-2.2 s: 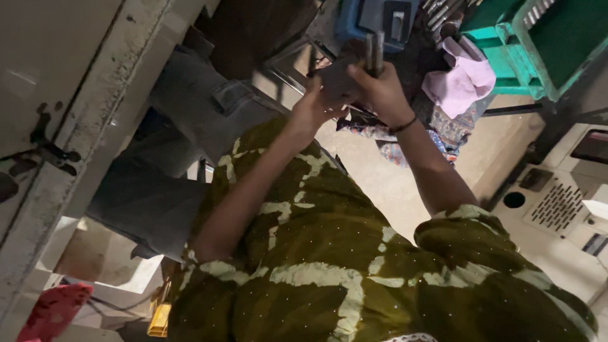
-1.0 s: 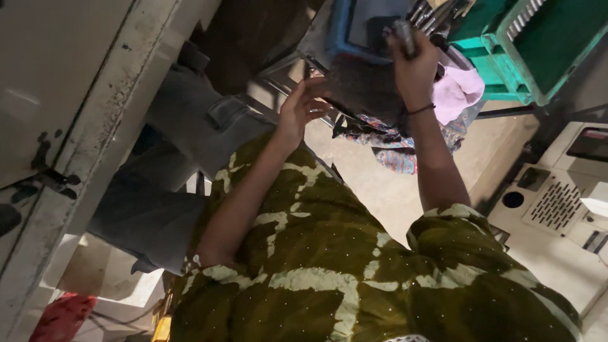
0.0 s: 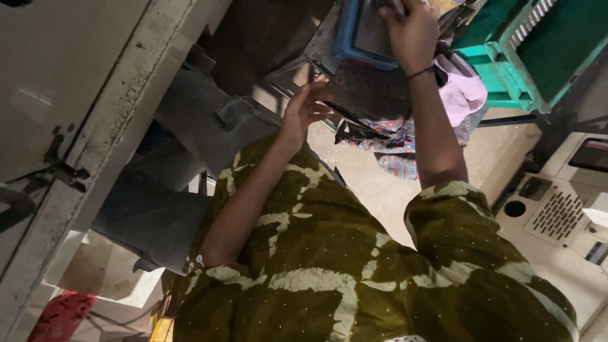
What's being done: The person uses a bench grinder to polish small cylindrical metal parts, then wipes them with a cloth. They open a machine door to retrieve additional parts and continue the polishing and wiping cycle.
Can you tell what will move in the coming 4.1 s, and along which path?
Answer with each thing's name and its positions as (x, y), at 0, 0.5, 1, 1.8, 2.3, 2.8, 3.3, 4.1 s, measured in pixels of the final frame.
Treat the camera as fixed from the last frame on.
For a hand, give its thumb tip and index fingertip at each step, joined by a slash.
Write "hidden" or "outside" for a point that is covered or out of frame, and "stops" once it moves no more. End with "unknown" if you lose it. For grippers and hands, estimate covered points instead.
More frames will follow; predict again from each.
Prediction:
pair of shiny metal rods: (399, 8) (393, 3) outside (399, 12) (399, 16) (396, 3) (375, 50) hidden
left hand: (306, 87)/(324, 85) (304, 86)/(322, 85) (304, 85)/(323, 84) (307, 87)/(324, 85) (306, 87)/(324, 86) (306, 87)/(324, 86) (297, 89)/(317, 88) (276, 103)/(292, 102)
right hand: (383, 11)/outside (382, 2)/outside outside (402, 27)/outside (397, 24)/(400, 4) (397, 10)/outside (373, 75)/(383, 66) outside

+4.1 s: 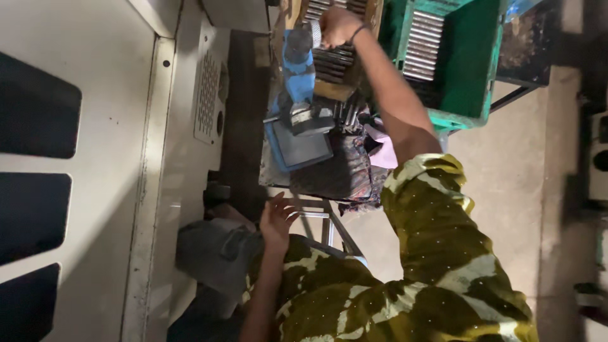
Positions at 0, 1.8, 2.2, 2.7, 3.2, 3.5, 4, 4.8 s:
light pink cloth: (382, 147) (382, 147) (398, 136) (280, 214) outside outside outside (184, 306)
left hand: (267, 205)/(283, 196) (266, 203)/(284, 193) (254, 207)/(280, 188) (239, 218)/(261, 189) (188, 277)/(184, 233) (187, 294)/(180, 248) (190, 307)/(169, 259) (264, 290)/(234, 251)
right hand: (326, 47)/(326, 35) (359, 61)/(357, 57) (396, 135)/(402, 119) (324, 157)/(312, 142) (170, 322)/(134, 307) (202, 332)/(170, 312) (192, 294)/(166, 296) (173, 304)/(160, 316)

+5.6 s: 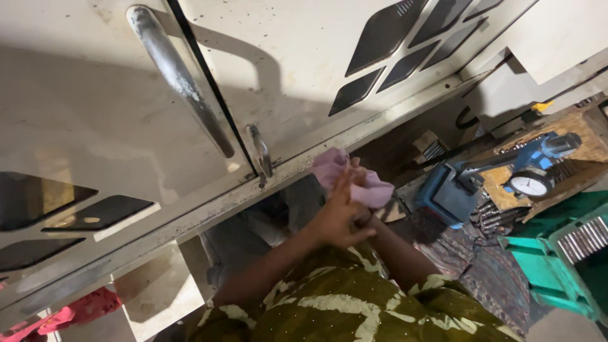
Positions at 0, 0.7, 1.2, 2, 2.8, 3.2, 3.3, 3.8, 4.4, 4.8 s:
light pink cloth: (350, 179) (323, 160) (348, 194) (369, 208) (471, 262) stops
left hand: (371, 230)/(370, 205) (349, 186)/(345, 160) (355, 193)/(363, 171) (350, 186)/(382, 213) (387, 197)/(413, 212) (379, 202)/(399, 210) (380, 201)/(400, 209) (387, 199)/(410, 209) (401, 202)/(424, 214) (410, 202)/(433, 216)
right hand: (351, 174)/(328, 177) (352, 188)/(335, 178) (365, 183)/(343, 175) (361, 235)/(361, 224) (523, 254)/(528, 246) (510, 226)/(516, 223) (509, 226)/(514, 222) (510, 228)/(513, 226) (509, 226)/(506, 229) (548, 230)/(553, 228)

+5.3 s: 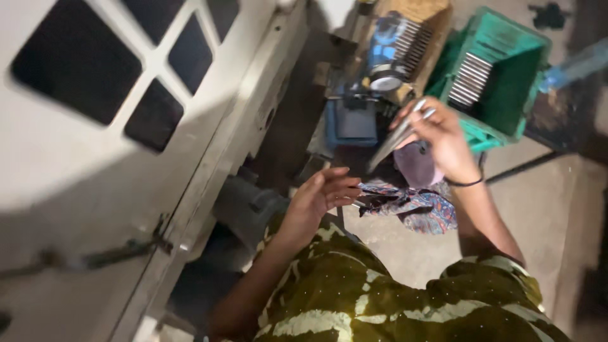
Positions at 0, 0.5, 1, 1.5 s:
pair of shiny metal rods: (399, 134) (168, 231) outside outside
left hand: (319, 176)/(344, 174) (162, 291)/(139, 263) outside outside
right hand: (415, 111)/(407, 111) (175, 194)/(164, 198) outside outside

